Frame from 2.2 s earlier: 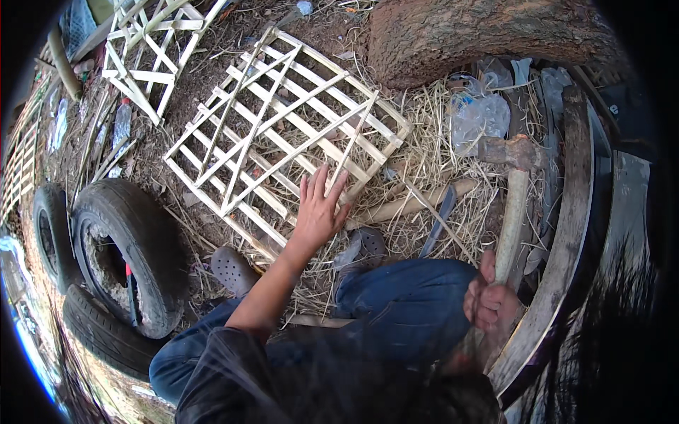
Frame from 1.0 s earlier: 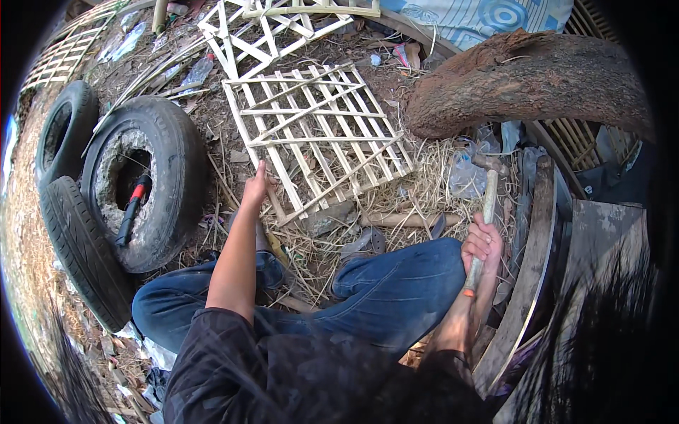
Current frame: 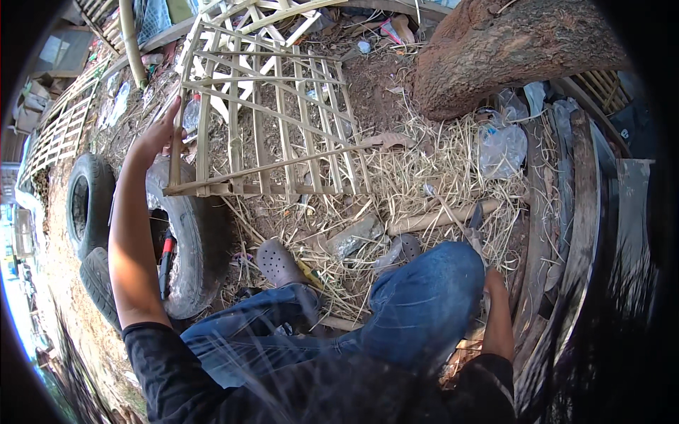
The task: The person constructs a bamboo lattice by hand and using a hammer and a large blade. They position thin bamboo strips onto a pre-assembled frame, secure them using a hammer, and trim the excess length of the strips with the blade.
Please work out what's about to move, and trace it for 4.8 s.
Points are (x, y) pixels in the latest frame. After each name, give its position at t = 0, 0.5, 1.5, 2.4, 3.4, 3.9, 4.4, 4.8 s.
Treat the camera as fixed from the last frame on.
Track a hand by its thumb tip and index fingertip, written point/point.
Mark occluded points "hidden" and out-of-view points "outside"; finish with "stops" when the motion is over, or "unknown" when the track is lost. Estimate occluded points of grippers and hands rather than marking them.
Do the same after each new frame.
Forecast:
rectangular bamboo lattice panel: (271, 125) (274, 100) (211, 256) (339, 150) (353, 135) (365, 164) (363, 168) (363, 173)
left hand: (175, 102)/(181, 129) (210, 64)/(181, 100) unknown
right hand: (476, 277)/(485, 272) (416, 154)/(419, 137) (302, 246)/(296, 229) (410, 207)/(400, 200) (404, 180)/(404, 169) (418, 214)/(418, 206) (387, 236)/(395, 238) (353, 247)/(355, 250)

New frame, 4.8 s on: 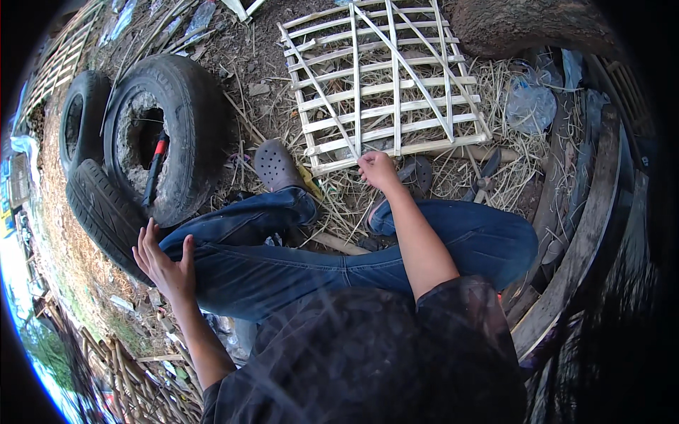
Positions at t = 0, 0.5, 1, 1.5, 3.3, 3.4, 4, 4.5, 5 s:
hammer with pale handle: (480, 195) (480, 195) (480, 195) (480, 195) (448, 197) (437, 196) (395, 186) (383, 182) (386, 184)
left hand: (189, 233)/(150, 217) (350, 141)/(354, 129) (354, 143)/(361, 132) (357, 143)/(368, 137) (366, 139)/(378, 131) (365, 139)/(378, 131) (364, 139)/(380, 133) (364, 136)/(376, 132) (368, 134)/(378, 130)
right hand: (358, 161)/(359, 165) (360, 165)/(363, 166) (363, 166)/(364, 168) (359, 168)/(362, 170) (447, 217)/(454, 225) (434, 218)/(443, 224) (392, 209)/(404, 214) (389, 204)/(403, 211) (385, 204)/(398, 211)

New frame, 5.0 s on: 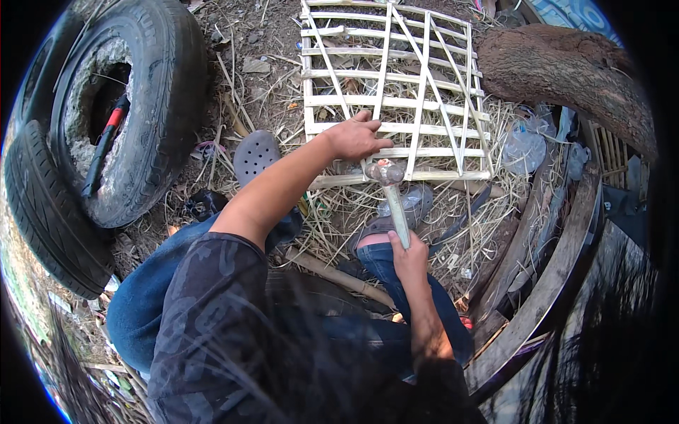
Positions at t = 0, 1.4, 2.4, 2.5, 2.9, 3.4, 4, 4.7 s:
hammer with pale handle: (397, 210) (398, 205) (479, 249) (480, 250) (465, 252) (472, 271) stops
left hand: (376, 148)/(387, 145) (377, 138)/(386, 134) (276, 58)/(311, 23) (229, 138)/(264, 76) (281, 273)/(278, 222) (273, 284)/(273, 235) (247, 316)/(251, 265) (244, 324)/(243, 273)
right hand: (390, 232)/(398, 239) (390, 224)/(398, 230) (469, 259)/(471, 265) (470, 258)/(471, 265) (449, 260)/(448, 267) (471, 238)/(485, 237) (364, 180)/(371, 174) (381, 173)/(380, 175)

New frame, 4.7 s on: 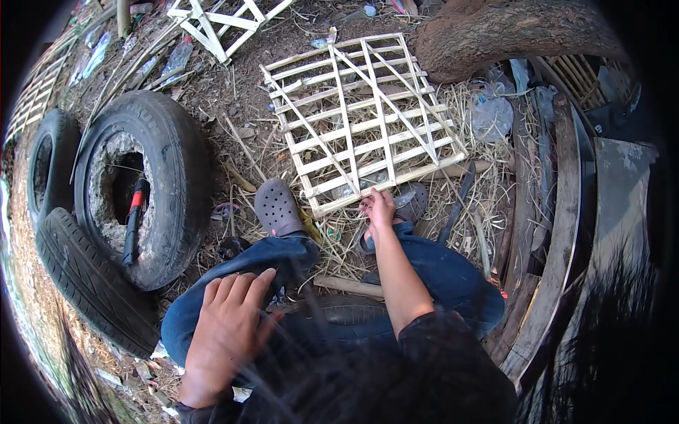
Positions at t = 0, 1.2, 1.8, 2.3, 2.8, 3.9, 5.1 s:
rectangular bamboo lattice panel: (361, 122) (358, 60) (354, 76) (409, 100) (390, 80) (343, 98) (333, 90)
left hand: (279, 317)/(270, 271) (284, 324)/(272, 284) (274, 331)/(263, 292) (277, 335)/(267, 295) (281, 335)/(271, 297) (282, 332)/(271, 290) (291, 301)/(285, 258)
right hand: (373, 189)/(373, 191) (424, 49)/(419, 51) (439, 14)/(430, 16) (536, 7)/(524, 14) (608, 72)/(591, 51) (439, 87)/(436, 78) (403, 76)/(404, 83)

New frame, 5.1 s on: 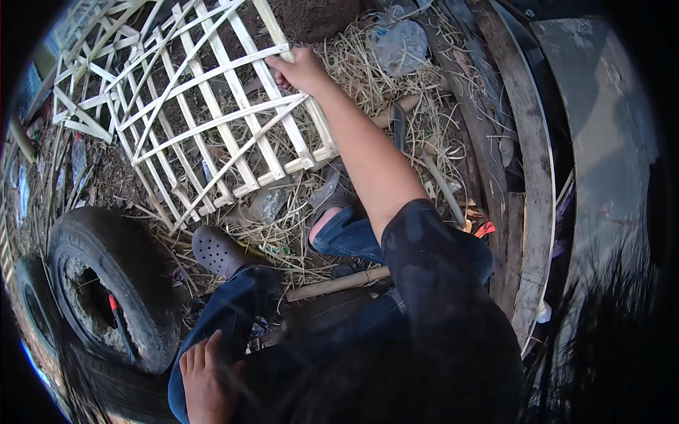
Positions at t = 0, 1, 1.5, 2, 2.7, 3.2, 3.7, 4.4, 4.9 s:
long thin bamboo strip: hidden (396, 153) (425, 105) (352, 165) (307, 285) (323, 217) (363, 189) (357, 249) (208, 190)
large dark machete: (400, 127) (400, 127) (400, 127) (400, 127) (400, 127) (400, 127) (400, 127) (400, 127) (394, 156)
left hand: (242, 359)/(217, 325) (235, 328)/(217, 300) (247, 335)/(228, 305) (253, 365)/(230, 338) (238, 370)/(215, 358) (276, 363)/(264, 369) (322, 353)/(309, 348) (284, 348)/(249, 328) (268, 342)/(243, 350)
right hand: (268, 61)/(273, 66) (387, 149)/(385, 145) (429, 115)/(424, 110) (360, 179)/(354, 164) (283, 312)/(273, 307) (343, 268)/(352, 262) (339, 284)/(318, 251) (346, 268)/(355, 254) (394, 208)/(404, 205)

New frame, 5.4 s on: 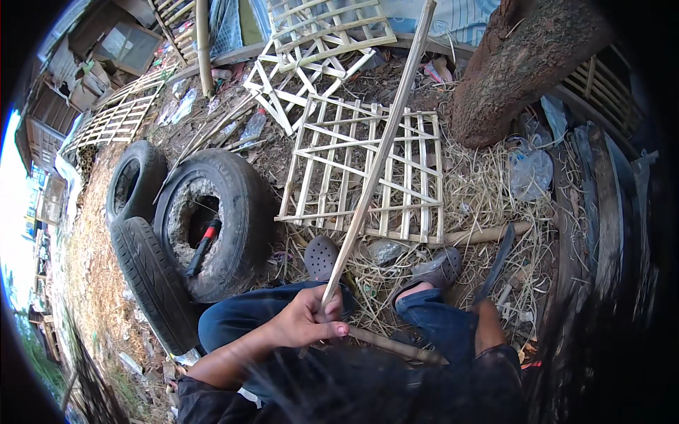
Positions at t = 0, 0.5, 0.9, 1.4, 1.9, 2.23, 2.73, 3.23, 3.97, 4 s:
long thin bamboo strip: (377, 170) (356, 171) (361, 165) (332, 204) (343, 213) (349, 226) (347, 222) (392, 240) (383, 226) (385, 227)
large dark machete: (495, 265) (499, 263) (507, 253) (571, 221) (269, 280) (281, 283) (280, 284) (456, 107) (331, 255) (334, 255)
left hand: (348, 331)/(326, 313) (345, 330)/(324, 313) (352, 323)/(326, 312) (337, 325)/(311, 316) (341, 325)/(337, 304) (343, 336)/(339, 313) (343, 329)/(336, 309) (350, 345)/(336, 331) (338, 330)/(322, 317) (339, 330)/(322, 318)
right hand: (469, 312)/(478, 308) (472, 307)/(484, 305) (485, 281)/(490, 284) (519, 264)/(522, 265) (363, 319)/(370, 302) (366, 318)/(372, 300) (367, 306)/(373, 291) (493, 208)/(501, 212) (427, 274)/(429, 252) (432, 272)/(433, 249)

